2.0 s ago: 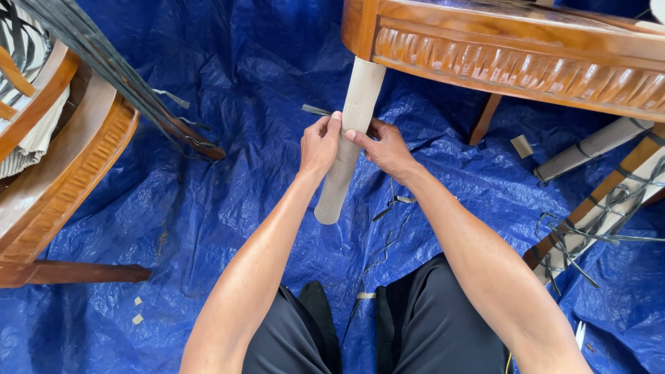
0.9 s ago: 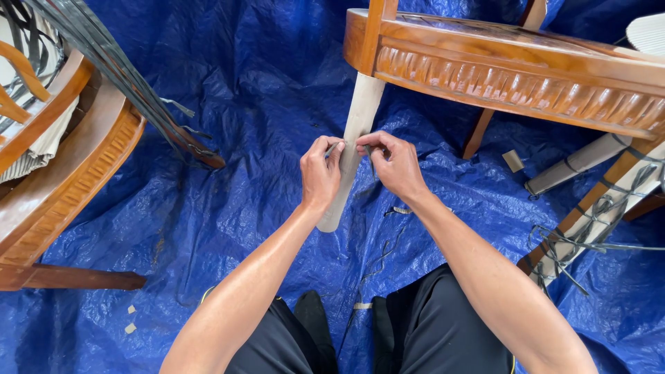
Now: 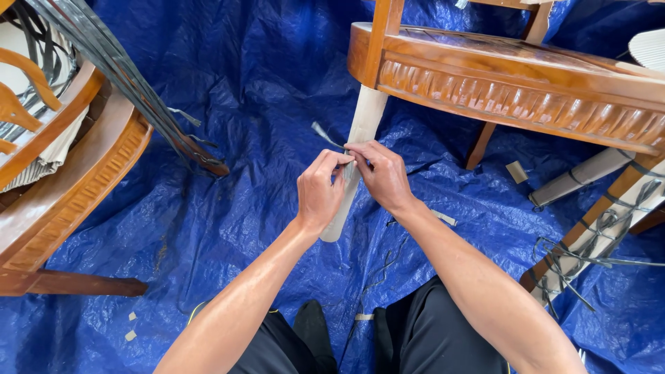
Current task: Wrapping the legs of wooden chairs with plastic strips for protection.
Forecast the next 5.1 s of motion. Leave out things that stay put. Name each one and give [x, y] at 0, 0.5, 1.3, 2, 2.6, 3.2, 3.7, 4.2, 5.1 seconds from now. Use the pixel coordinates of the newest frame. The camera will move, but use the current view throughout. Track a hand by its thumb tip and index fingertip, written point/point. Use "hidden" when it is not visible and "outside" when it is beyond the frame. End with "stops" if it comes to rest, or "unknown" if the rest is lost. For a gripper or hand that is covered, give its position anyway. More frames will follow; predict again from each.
dark grey plastic strip: [344, 150] [356, 153] [353, 157] [353, 153] [359, 142] [352, 146] [345, 147] [356, 133] [348, 141]
left hand: [344, 169]/[349, 158] [340, 157]/[347, 147] [353, 147]/[359, 161] [319, 129]/[320, 131] [358, 145]/[356, 143] [334, 119]/[335, 127] [331, 144]/[333, 146] [359, 138]/[355, 128] [349, 144]/[348, 140]
right hand: [354, 154]/[350, 145] [351, 156]/[348, 154] [356, 166]/[358, 157] [377, 162]/[381, 165] [362, 144]/[371, 138] [362, 148]/[365, 145] [358, 143]/[355, 145] [354, 147]/[355, 140] [353, 143]/[352, 138]

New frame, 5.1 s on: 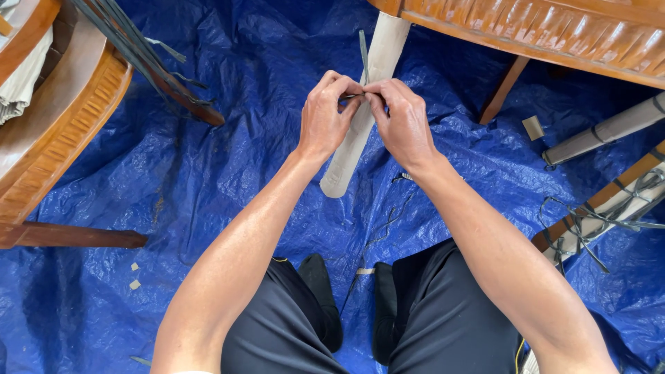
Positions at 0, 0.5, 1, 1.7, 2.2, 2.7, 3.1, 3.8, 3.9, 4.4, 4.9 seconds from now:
left hand: [364, 96]/[362, 91] [361, 101]/[359, 94] [366, 111]/[359, 100] [361, 105]/[354, 101] [368, 101]/[358, 100] [359, 103]/[350, 102] [340, 105]/[331, 96] [353, 147]/[340, 126] [348, 145]/[334, 127] [340, 151]/[333, 135] [347, 148]/[337, 133]
right hand: [369, 94]/[368, 88] [369, 100]/[372, 96] [370, 102]/[369, 102] [363, 90]/[366, 87] [364, 91]/[366, 84] [379, 83]/[387, 90] [397, 91]/[406, 97] [495, 188]/[483, 188] [501, 243]/[493, 246] [498, 308]/[497, 315] [504, 302]/[504, 306]

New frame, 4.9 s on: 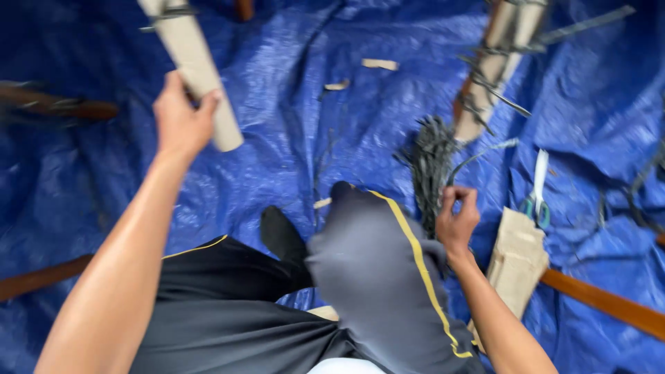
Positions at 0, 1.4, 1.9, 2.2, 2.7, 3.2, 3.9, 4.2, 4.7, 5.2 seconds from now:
dark grey plastic strip: [464, 163] [180, 53] [171, 54] [178, 52] [169, 63] [162, 60] [164, 58] [160, 49] [185, 69] [200, 68]
left hand: [215, 92]/[194, 79] [198, 50]/[214, 56] [174, 49]/[177, 47] [171, 49]/[169, 47] [185, 69]/[178, 55] [171, 58]/[164, 51] [177, 69]/[168, 63] [142, 47]/[137, 41] [183, 65]/[175, 53] [180, 34]/[196, 59]
right hand: [454, 185]/[456, 189] [194, 62]/[205, 53] [198, 68]/[215, 53] [225, 39]/[248, 45] [166, 65]/[180, 57] [176, 70]/[162, 45] [178, 52]/[178, 45] [177, 65]/[170, 54] [189, 63]/[177, 52] [198, 66]/[187, 54]

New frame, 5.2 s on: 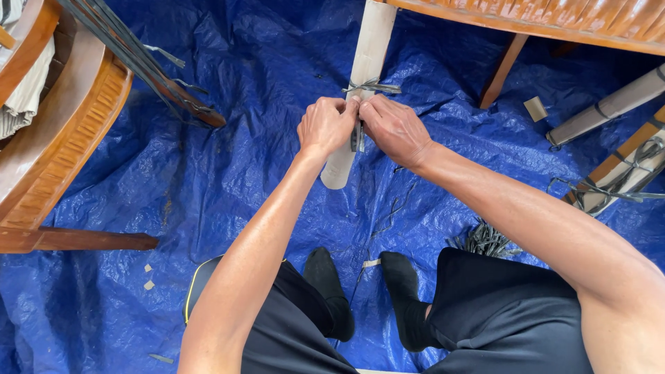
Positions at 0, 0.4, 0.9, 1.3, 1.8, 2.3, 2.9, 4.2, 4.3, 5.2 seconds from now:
dark grey plastic strip: [359, 123] [361, 112] [353, 105] [357, 109] [355, 108] stops
left hand: [355, 96]/[351, 114] [356, 97]/[358, 108] [346, 93]/[346, 94] [326, 87]/[327, 92] [338, 102]/[338, 96] [350, 102]/[345, 103] [348, 113]/[344, 110] [351, 108]/[349, 101] [351, 109]/[348, 101] [350, 111]/[347, 106]
right hand: [362, 122]/[364, 113] [365, 124]/[367, 113] [363, 124]/[366, 113] [377, 122]/[381, 118] [369, 122]/[371, 115] [356, 118]/[359, 102] [356, 103]/[359, 99] [354, 104]/[356, 98] [354, 109]/[353, 98] [360, 113]/[361, 106]

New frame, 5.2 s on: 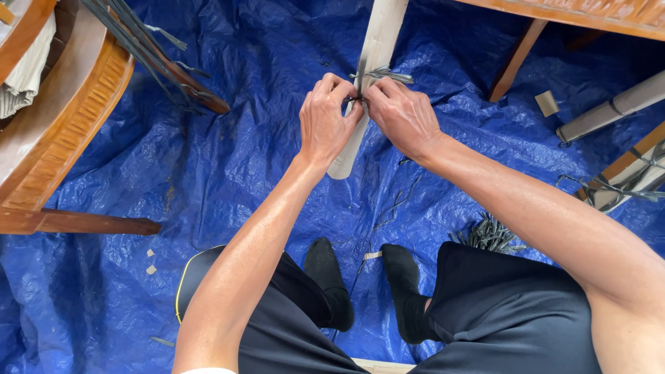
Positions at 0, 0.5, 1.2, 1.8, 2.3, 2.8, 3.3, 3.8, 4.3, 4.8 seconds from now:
dark grey plastic strip: [359, 97] [360, 95] [364, 94] [364, 96] [359, 95] [363, 98] [363, 98] [366, 100] [371, 89] [371, 89]
left hand: [358, 104]/[354, 98] [359, 99]/[355, 95] [361, 101]/[361, 88] [361, 101]/[361, 92] [354, 98]/[343, 88] [360, 108]/[354, 104] [359, 108]/[353, 105] [345, 104]/[339, 105] [331, 115]/[325, 95] [288, 192]/[282, 177]
right hand: [368, 105]/[369, 98] [365, 98]/[365, 90] [366, 87]/[372, 92] [369, 92]/[372, 92] [365, 101]/[368, 97] [365, 100]/[365, 106] [367, 90]/[372, 96] [384, 86]/[389, 91] [433, 145]/[434, 144] [465, 284]/[458, 278]

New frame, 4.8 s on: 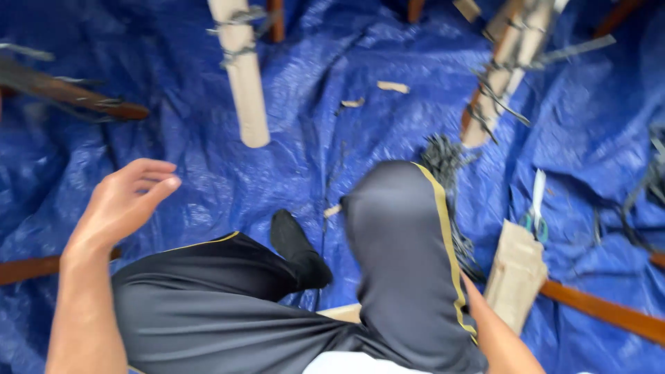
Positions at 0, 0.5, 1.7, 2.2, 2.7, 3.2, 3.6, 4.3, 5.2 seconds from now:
dark grey plastic strip: hidden [455, 201] [503, 174] [314, 55] [273, 59] [219, 63] [208, 69] [204, 93] [206, 72]
left hand: [176, 182]/[170, 169] [173, 196]/[166, 184] [157, 218]/[150, 200] [197, 111]/[194, 102] [218, 56]/[238, 74] [208, 52]/[218, 48] [201, 68]/[202, 61] [217, 100]/[213, 86] [212, 95]/[202, 87]
right hand: [417, 217]/[410, 213] [444, 213]/[447, 213] [497, 191]/[492, 195] [321, 55]/[330, 60] [276, 61]/[270, 61] [271, 63]/[269, 70] [244, 85]/[248, 82] [205, 91]/[212, 86] [220, 78]/[221, 73]

